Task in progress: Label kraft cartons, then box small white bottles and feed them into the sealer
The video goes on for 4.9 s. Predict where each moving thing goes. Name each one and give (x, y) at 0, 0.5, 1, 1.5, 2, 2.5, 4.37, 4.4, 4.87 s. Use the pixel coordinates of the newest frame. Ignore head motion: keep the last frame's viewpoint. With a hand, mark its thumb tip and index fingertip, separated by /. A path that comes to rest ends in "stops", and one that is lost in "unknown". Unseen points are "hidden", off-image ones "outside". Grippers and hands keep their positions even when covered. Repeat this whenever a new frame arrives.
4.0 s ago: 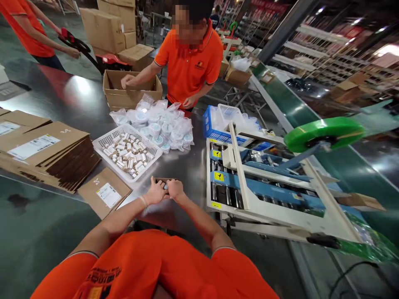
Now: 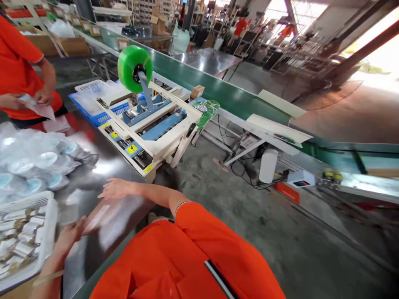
small kraft carton: (100, 216) (104, 218) (99, 220) (97, 218) (76, 235) (79, 230) (69, 234) (68, 235) (74, 228)
left hand: (85, 217)/(86, 219) (100, 197)/(99, 197) (94, 228)/(94, 229) (98, 214)/(82, 216) (88, 234)/(64, 233) (88, 238)/(69, 226) (93, 222)/(93, 222) (93, 222)/(93, 221) (83, 225)/(80, 221)

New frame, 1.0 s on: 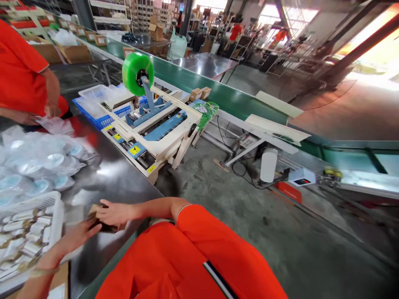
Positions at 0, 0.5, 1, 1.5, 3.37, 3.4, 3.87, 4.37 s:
small kraft carton: (105, 218) (105, 216) (86, 231) (90, 227) (82, 228) (81, 229) (85, 224) (86, 225)
left hand: (100, 225)/(101, 226) (104, 212)/(88, 215) (94, 231)/(71, 231) (94, 236)/(76, 225) (99, 221)/(99, 220) (99, 221)/(98, 220) (89, 223)/(86, 220) (81, 226)/(77, 223)
right hand: (107, 219)/(105, 222) (116, 231)/(105, 211) (89, 198)/(89, 196) (56, 169)/(59, 164) (89, 217)/(89, 219) (89, 214)/(89, 216) (89, 218)/(91, 221) (94, 215)/(85, 207)

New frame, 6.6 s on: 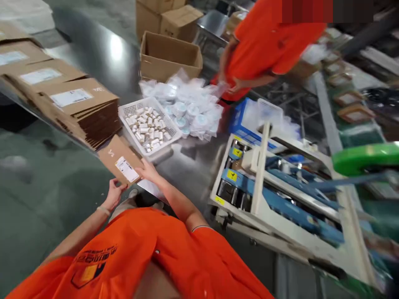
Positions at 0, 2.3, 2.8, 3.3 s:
small kraft carton: hidden (195, 175) (190, 173) (179, 163)

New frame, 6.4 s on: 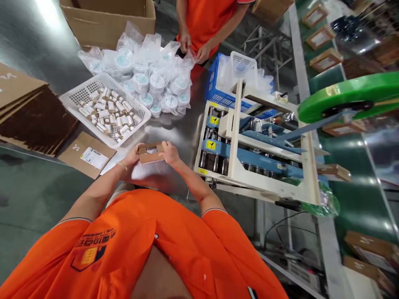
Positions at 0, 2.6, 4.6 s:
small kraft carton: (150, 154) hidden (337, 169)
small kraft carton: (88, 154) (153, 162) (143, 146)
right hand: (160, 154)/(159, 147) (165, 159)/(161, 156) (184, 96)/(182, 99)

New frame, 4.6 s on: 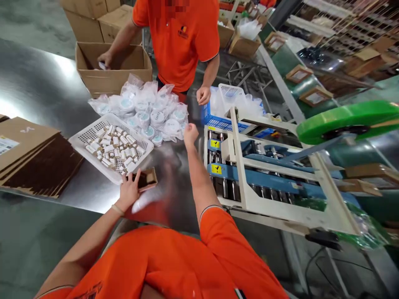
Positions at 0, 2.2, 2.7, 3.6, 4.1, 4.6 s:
small kraft carton: (146, 179) (146, 178) (161, 181) (157, 178) (171, 168) (224, 153)
small white bottle: hidden hidden (165, 179) (157, 176) hidden hidden
left hand: (143, 188)/(140, 170) (154, 187)/(152, 186) (161, 186)/(160, 187) (157, 174)/(154, 171) (174, 174)/(165, 163) (225, 165)/(220, 146)
right hand: (183, 128)/(181, 130) (147, 178)/(149, 179) (168, 176)/(171, 176) (165, 178)/(165, 169) (181, 186)/(185, 178) (184, 190)/(186, 184)

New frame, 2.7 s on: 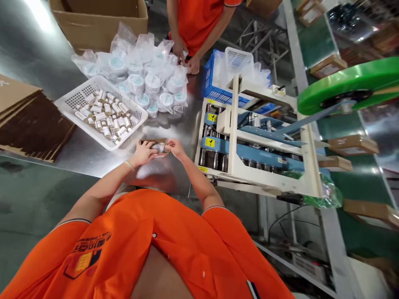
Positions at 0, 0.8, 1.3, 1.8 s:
small kraft carton: (156, 149) (152, 147) (166, 139) (220, 125)
left hand: (155, 154)/(154, 155) (151, 142)/(149, 141) (169, 143)/(160, 133) (219, 136)/(217, 117)
right hand: (162, 144)/(166, 145) (160, 148)/(160, 139) (176, 156)/(180, 149) (178, 161)/(181, 156)

